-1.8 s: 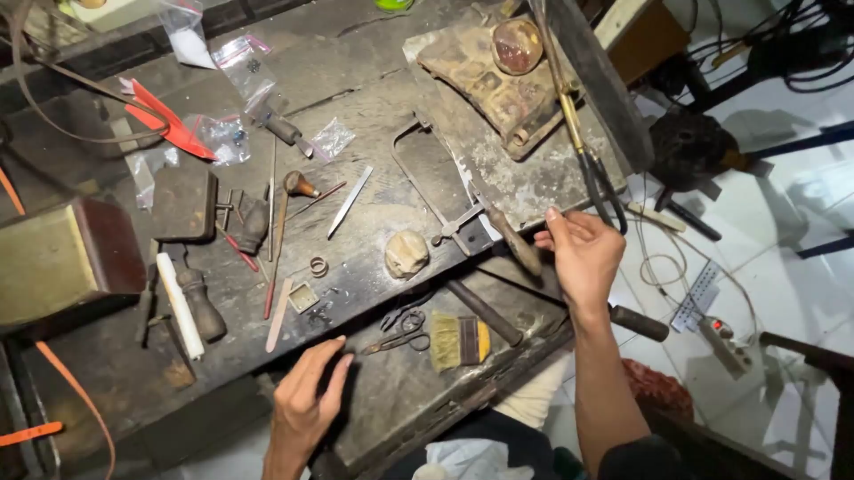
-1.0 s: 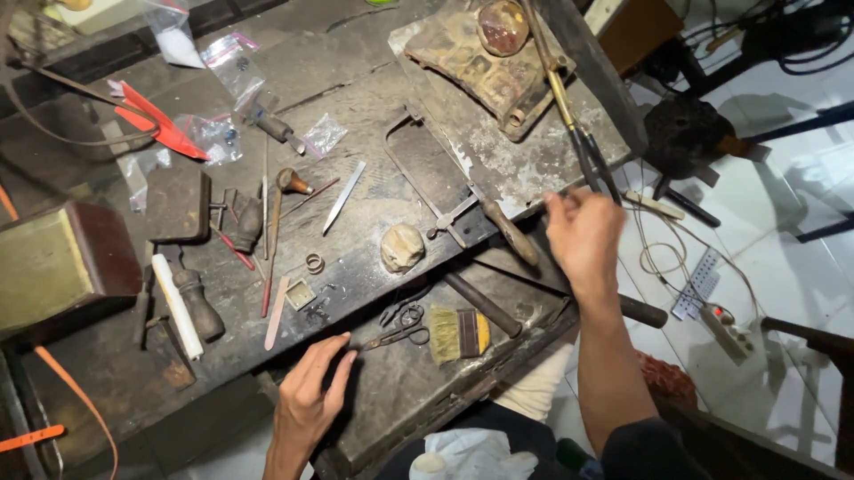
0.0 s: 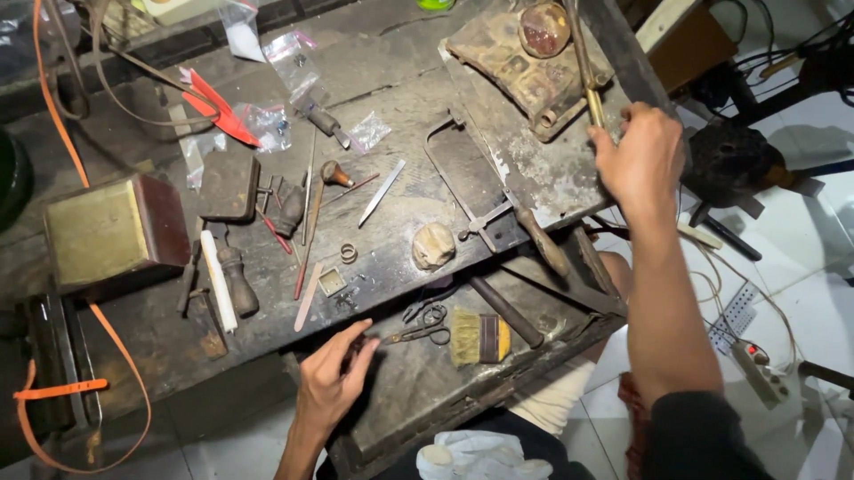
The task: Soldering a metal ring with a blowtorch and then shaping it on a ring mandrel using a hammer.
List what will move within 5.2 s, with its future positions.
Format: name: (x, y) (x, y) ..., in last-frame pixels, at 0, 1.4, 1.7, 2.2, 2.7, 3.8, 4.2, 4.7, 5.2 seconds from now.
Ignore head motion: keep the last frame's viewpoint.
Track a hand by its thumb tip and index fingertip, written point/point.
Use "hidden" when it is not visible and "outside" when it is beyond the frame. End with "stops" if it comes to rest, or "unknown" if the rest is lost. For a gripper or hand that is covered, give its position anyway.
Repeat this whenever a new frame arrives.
brass blowtorch: (588, 83) (750, 202) (750, 227) (723, 258) (711, 251) (689, 245) (692, 239) (681, 230) (667, 234)
blue lighter: hidden hidden hidden hidden hidden hidden (672, 191) (659, 154) (632, 214)
left hand: (377, 346)/(367, 322) (520, 433)/(515, 434) (593, 415)/(596, 393) (700, 302)/(710, 312) (686, 297)/(685, 317) (679, 316)/(670, 275) (677, 306)/(684, 266) (668, 312)/(675, 284) (664, 312)/(669, 283)
right hand: (590, 130)/(624, 128) (729, 240)/(739, 251) (721, 269)/(727, 260) (604, 330)/(588, 315) (527, 259)/(523, 250) outside (678, 176)/(669, 192) (628, 157)/(646, 143) (599, 226)/(611, 205)

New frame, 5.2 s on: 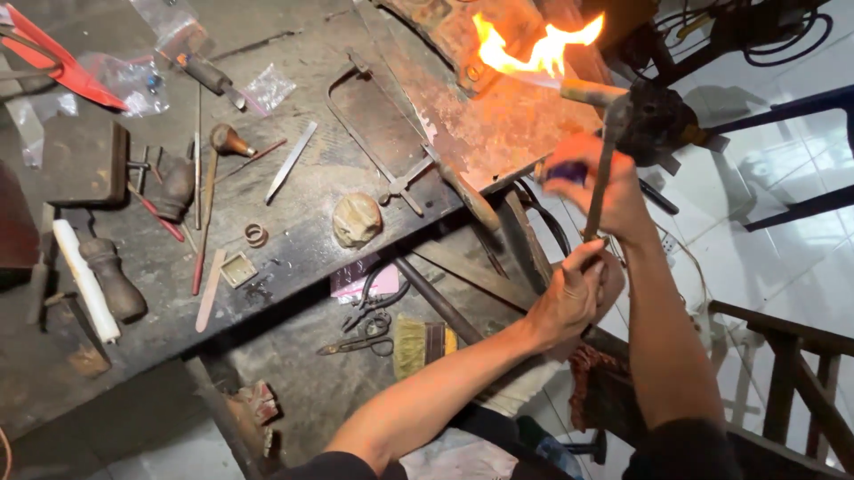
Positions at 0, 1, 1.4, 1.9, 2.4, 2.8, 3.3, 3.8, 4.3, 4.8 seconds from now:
brass blowtorch: (599, 189) (580, 190) (559, 173) (567, 175) (570, 175) (574, 175) (582, 171) (575, 165) stops
left hand: (598, 271)/(602, 241) (596, 274)/(571, 218) (496, 322)/(506, 275) (402, 308)/(409, 291) (397, 305)/(401, 291) (390, 308)/(394, 291) (398, 322)/(392, 302) stops
right hand: (533, 187)/(544, 164) (570, 253)/(582, 241) (567, 226)/(595, 209) (583, 222)/(588, 215) (586, 223)/(592, 214) (590, 223)/(596, 214) (595, 224)/(599, 211) (590, 223)/(594, 212) stops

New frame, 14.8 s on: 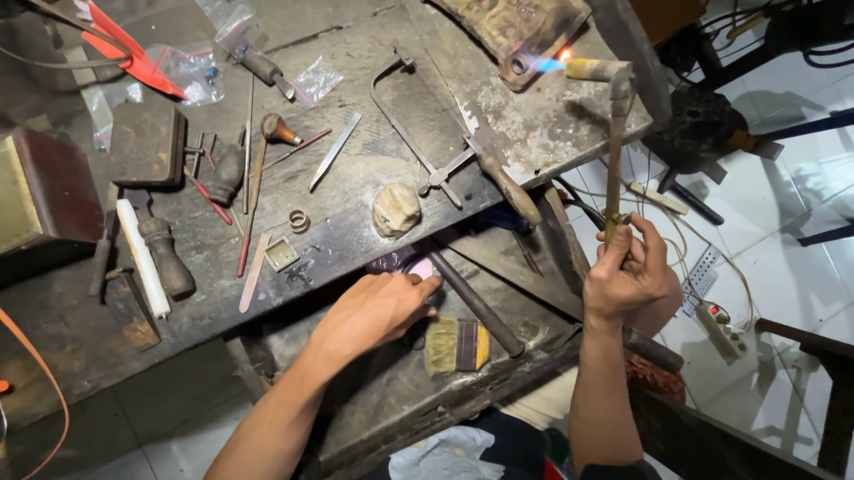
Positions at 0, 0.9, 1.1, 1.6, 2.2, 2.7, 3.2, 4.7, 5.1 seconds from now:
left hand: (428, 313)/(424, 293) (428, 313)/(424, 296) (427, 315)/(423, 297) (426, 317)/(420, 299) (400, 325)/(419, 291) (394, 323)/(433, 287) (402, 320)/(440, 284) (399, 325)/(430, 291) (400, 328)/(427, 288)

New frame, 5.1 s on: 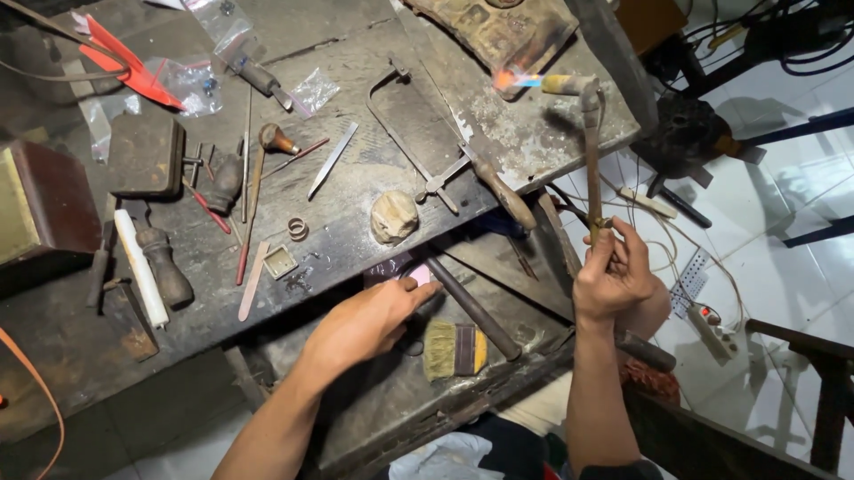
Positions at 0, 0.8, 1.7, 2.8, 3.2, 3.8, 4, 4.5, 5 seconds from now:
left hand: (398, 334)/(424, 294) (419, 321)/(429, 283) (434, 329)/(432, 282) (434, 333)/(433, 278) (435, 333)/(434, 278) (433, 330)/(432, 279) (432, 330)/(432, 280) stops

